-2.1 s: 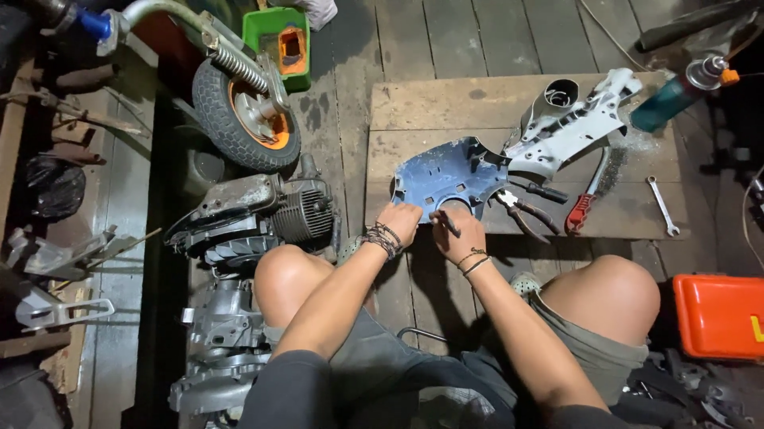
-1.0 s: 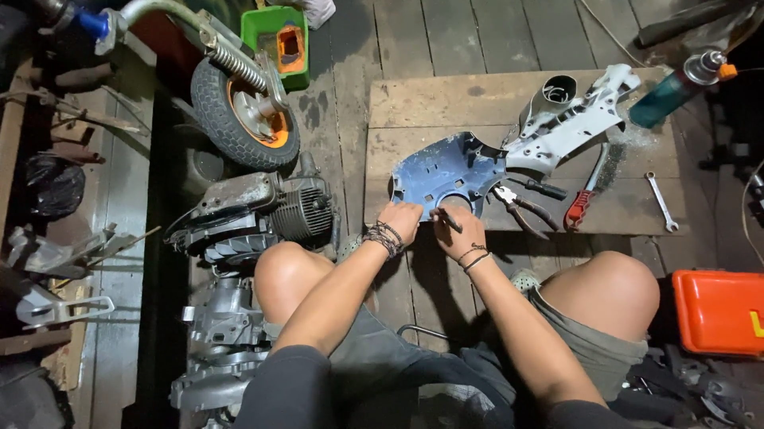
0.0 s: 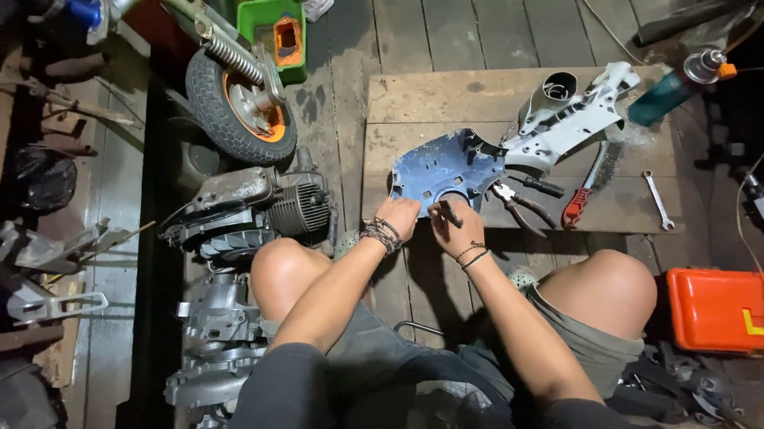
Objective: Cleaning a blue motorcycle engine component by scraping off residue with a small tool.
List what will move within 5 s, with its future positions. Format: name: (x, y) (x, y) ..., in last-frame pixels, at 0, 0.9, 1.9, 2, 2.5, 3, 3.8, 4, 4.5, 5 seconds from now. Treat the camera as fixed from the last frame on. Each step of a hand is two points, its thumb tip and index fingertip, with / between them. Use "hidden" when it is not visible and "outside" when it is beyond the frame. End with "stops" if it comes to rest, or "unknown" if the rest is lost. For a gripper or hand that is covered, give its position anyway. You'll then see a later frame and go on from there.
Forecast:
small dark scraper tool: (449, 213) (455, 208) (449, 215) (450, 216) (456, 210) (453, 219) (459, 217) (460, 217) (464, 216) (468, 208)
right hand: (435, 213)/(433, 214) (437, 210)/(438, 210) (434, 213)/(437, 215) (436, 215)/(437, 215) (438, 211)/(443, 212) (439, 216)/(437, 215) (441, 215)/(440, 213) (444, 215)/(442, 212) (443, 212)/(444, 210) (445, 208)/(448, 207)

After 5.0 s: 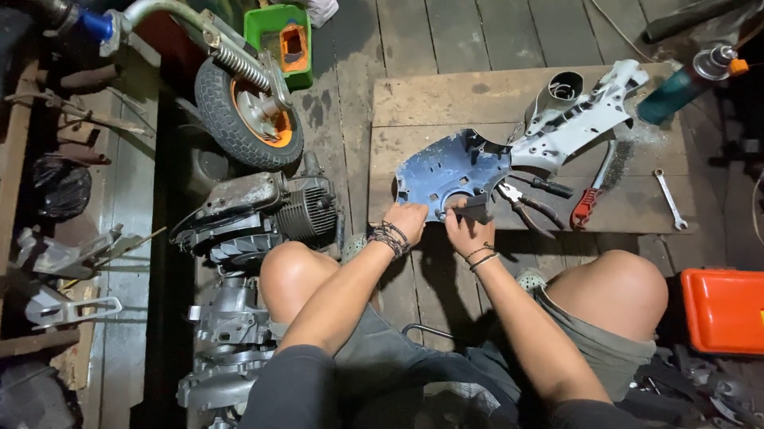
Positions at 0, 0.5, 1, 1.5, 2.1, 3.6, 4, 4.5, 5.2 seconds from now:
small dark scraper tool: (472, 210) (459, 218) stops

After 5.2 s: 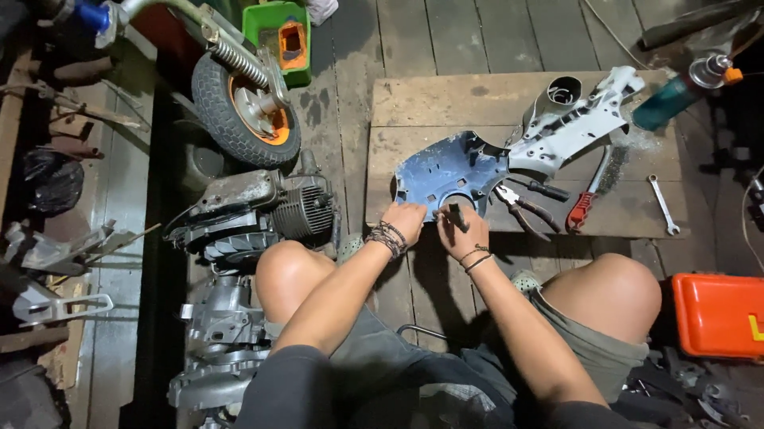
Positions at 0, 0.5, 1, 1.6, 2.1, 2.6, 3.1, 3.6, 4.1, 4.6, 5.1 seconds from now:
blue plastic motorcycle cover: (450, 173) (450, 173) (450, 171) (439, 164) (436, 164) (439, 166) (436, 160) stops
small dark scraper tool: (456, 217) (453, 219) (458, 218) (507, 198) (490, 191) (468, 194) (454, 196) (451, 197) (448, 181) (447, 182) (439, 188)
left hand: (420, 223)/(420, 215) (421, 223)/(419, 216) (422, 222)/(421, 216) (445, 229)/(447, 213) (411, 205)/(405, 193) (416, 207)/(408, 198) (420, 212)/(413, 200) (418, 212)/(416, 204) stops
right hand: (444, 217)/(442, 217) (439, 218)/(439, 218) (443, 216)/(442, 214) (473, 190)/(474, 184) (451, 195)/(456, 190) (434, 201)/(442, 192) (430, 203)/(433, 197) (428, 201)/(434, 207) (430, 200)/(433, 199) (433, 199)/(431, 196) (432, 207)/(435, 205)

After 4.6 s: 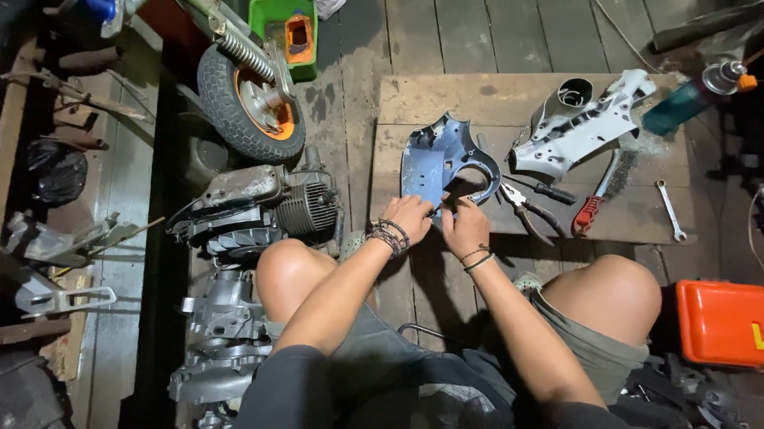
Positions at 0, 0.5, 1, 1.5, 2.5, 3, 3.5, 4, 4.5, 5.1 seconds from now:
small dark scraper tool: (460, 191) (451, 196) (448, 197) (441, 196) (445, 194) (445, 196) (446, 194) (444, 198) stops
right hand: (445, 208)/(443, 205) (443, 216)/(446, 213) (443, 218)/(445, 212) (442, 217)/(444, 215) (444, 218)/(445, 212) (444, 217)/(444, 214) (443, 217)/(447, 214) (445, 220)/(446, 216) (442, 221)/(444, 216) (442, 220)/(446, 222)

